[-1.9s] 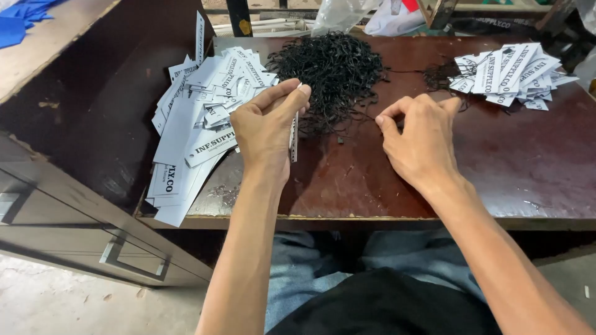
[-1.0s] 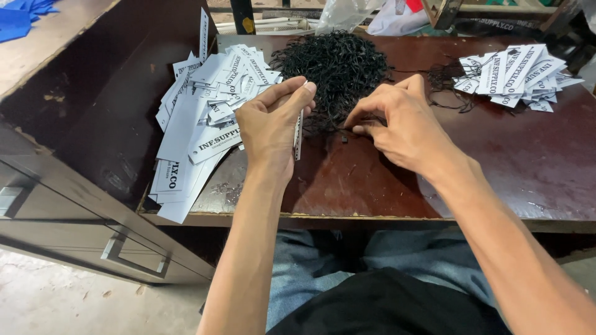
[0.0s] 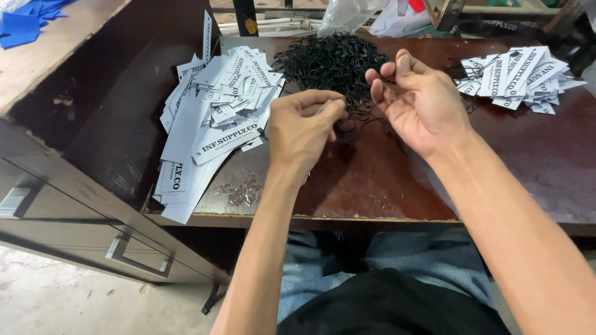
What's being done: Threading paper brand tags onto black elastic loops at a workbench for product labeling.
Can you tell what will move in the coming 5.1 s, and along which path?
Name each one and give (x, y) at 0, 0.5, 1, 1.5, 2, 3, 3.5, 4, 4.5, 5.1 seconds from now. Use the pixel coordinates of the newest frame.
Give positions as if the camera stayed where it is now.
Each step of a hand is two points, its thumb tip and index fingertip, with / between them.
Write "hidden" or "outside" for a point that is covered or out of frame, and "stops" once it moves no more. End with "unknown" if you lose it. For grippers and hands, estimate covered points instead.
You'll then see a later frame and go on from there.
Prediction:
white paper brand tag: (313, 129) (310, 123) (323, 111) (322, 125) (337, 125) (326, 105) (360, 85) (361, 77) (364, 65) (467, 47)
black elastic loop: (374, 90) (418, 68) (336, 96) (337, 91) (348, 96) (301, 79) (305, 73) (328, 91) (336, 83) hidden
left hand: (340, 104)/(347, 103) (311, 94)/(304, 70) (318, 90)/(325, 92) (332, 96)/(335, 93) (340, 91)/(342, 92) (302, 80)/(304, 78) (280, 75)/(290, 77) (275, 87)/(284, 91) (329, 105)/(330, 105) (338, 105)/(342, 104)
right hand: (394, 63)/(397, 57) (424, 44)/(416, 41) (334, 94)/(333, 92) (338, 88)/(354, 78) (340, 90)/(359, 84) (325, 134)/(334, 136) (375, 103)/(375, 94) (378, 97)/(379, 89) (377, 84)/(383, 80) (459, 70)/(464, 77)

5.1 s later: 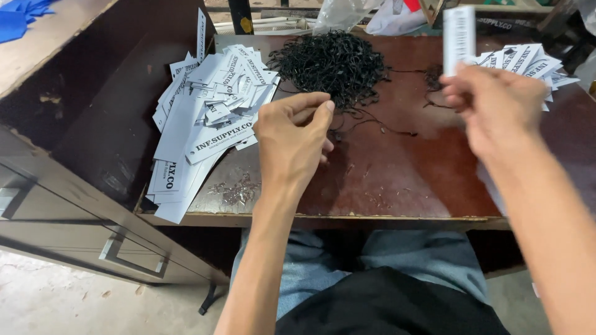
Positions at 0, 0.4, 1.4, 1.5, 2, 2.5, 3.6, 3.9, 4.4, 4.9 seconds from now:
white paper brand tag: (459, 45) (541, 61) (531, 67) stops
black elastic loop: hidden hidden hidden hidden (346, 103) (328, 104) (338, 90) (338, 92) (342, 97) (345, 86)
left hand: (331, 103)/(335, 102) (319, 101)/(327, 105) (303, 97)/(311, 95) (304, 98)/(312, 96) (306, 96)/(314, 97) (323, 110)/(334, 81) (283, 86)/(290, 77) (284, 90)/(286, 76) (339, 105)/(343, 100) (314, 85)/(317, 102)
right hand: (452, 68)/(457, 74) (534, 73)/(536, 83) (365, 100)/(358, 95) (363, 101)/(358, 96) (350, 102)/(347, 100) (326, 102)/(329, 95) (389, 89)/(385, 80) (382, 86)/(382, 77) (343, 84)/(350, 77) (364, 74)/(363, 80)

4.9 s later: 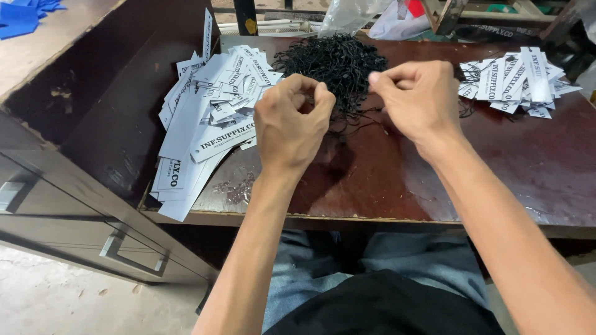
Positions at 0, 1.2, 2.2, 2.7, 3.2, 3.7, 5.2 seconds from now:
white paper brand tag: (225, 140) (225, 140) (250, 130) (253, 120) (317, 109) (338, 95) (335, 75)
black elastic loop: (352, 88) (384, 114) (358, 100) (356, 103) (349, 107) (345, 105) (352, 100)
left hand: (322, 87)/(325, 104) (399, 174)/(388, 191) (249, 137)/(245, 119) (259, 129)/(249, 105) (327, 91)/(300, 74) (334, 73)/(323, 74) (343, 98)/(343, 87)
right hand: (370, 77)/(370, 84) (362, 57)/(367, 48) (357, 85)/(357, 80) (359, 94)/(357, 87) (351, 100)/(350, 93) (344, 103)/(343, 93) (351, 103)/(361, 73)

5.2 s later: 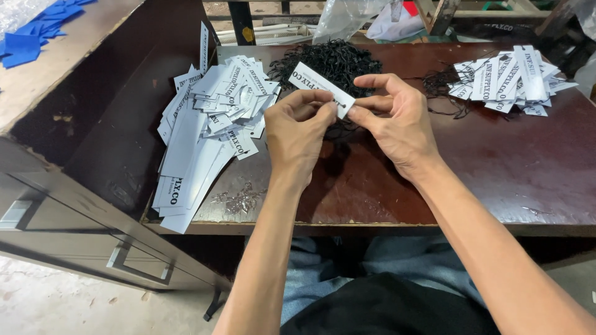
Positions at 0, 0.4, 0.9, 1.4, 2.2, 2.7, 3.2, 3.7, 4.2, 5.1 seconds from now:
white paper brand tag: (321, 89) (320, 90) (322, 96) (323, 88) (339, 70) (325, 68) (283, 69) (301, 82) (331, 69) (510, 64)
black elastic loop: (344, 108) (346, 110) (349, 108) (347, 110) (351, 105) (347, 106) (334, 96) (341, 101) (346, 108) hidden
left hand: (335, 107)/(335, 96) (338, 110)/(336, 99) (342, 111)/(346, 102) (328, 108)/(333, 99) (340, 100)/(342, 99) (340, 93)/(345, 95) (297, 88)/(304, 90) (310, 97)/(324, 104) (336, 93)/(342, 101) (329, 93)/(336, 117)
right hand: (343, 111)/(352, 82) (347, 112)/(350, 82) (345, 106)/(350, 87) (345, 108)/(346, 95) (361, 98)/(366, 84) (342, 108)/(356, 84) (365, 106)/(367, 83) (372, 103)/(372, 85) (341, 108)/(340, 102) (524, 83)/(527, 83)

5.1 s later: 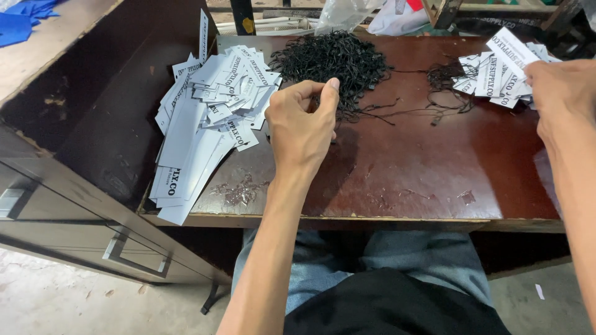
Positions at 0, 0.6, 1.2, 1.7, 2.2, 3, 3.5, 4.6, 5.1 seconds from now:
white paper brand tag: (518, 56) (503, 68) stops
pile of tags with black loops: (503, 79) (503, 79) (503, 79) (510, 77) (512, 76) (518, 78) (536, 79) (508, 79) (531, 75)
left hand: (334, 80)/(340, 105) (308, 82)/(313, 115) (333, 111)/(329, 117) (317, 109)/(307, 128) (316, 108)/(307, 130) (318, 109)/(307, 128) (317, 110)/(305, 129) (307, 94)/(313, 112) (311, 94)/(311, 109)
right hand: (530, 76)/(534, 76) (413, 77)/(410, 77) (470, 91)/(456, 74) (419, 75)/(424, 66) (415, 91)/(440, 80) (418, 79)/(426, 80) (484, 59)/(459, 75) (356, 74)/(355, 73) (467, 84)/(455, 80)

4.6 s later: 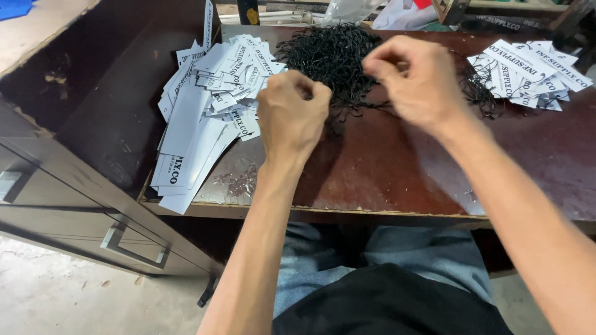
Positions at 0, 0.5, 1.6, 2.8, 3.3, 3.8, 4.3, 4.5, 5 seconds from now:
white paper brand tag: hidden hidden hidden hidden hidden hidden (279, 53) (283, 49) (352, 92)
black elastic loop: hidden hidden (342, 73) (361, 74) (352, 85) (362, 88) (359, 90) (357, 86) (369, 78)
pile of tags with black loops: (523, 75) (543, 74) (533, 73) stops
left hand: (315, 86)/(321, 105) (319, 86)/(319, 102) (338, 67)/(314, 114) (333, 72)/(345, 73) (344, 89)/(350, 98) (287, 74)/(267, 72) (251, 39)/(260, 61) (262, 69)/(267, 60) (360, 97)/(353, 85)
right hand: (366, 67)/(364, 66) (476, 82)/(463, 77) (338, 78)/(345, 68) (387, 76)/(378, 77) (353, 74)/(352, 79) (363, 76)/(362, 79) (357, 88)/(360, 81) (356, 83)/(362, 71) (367, 72)/(372, 63)

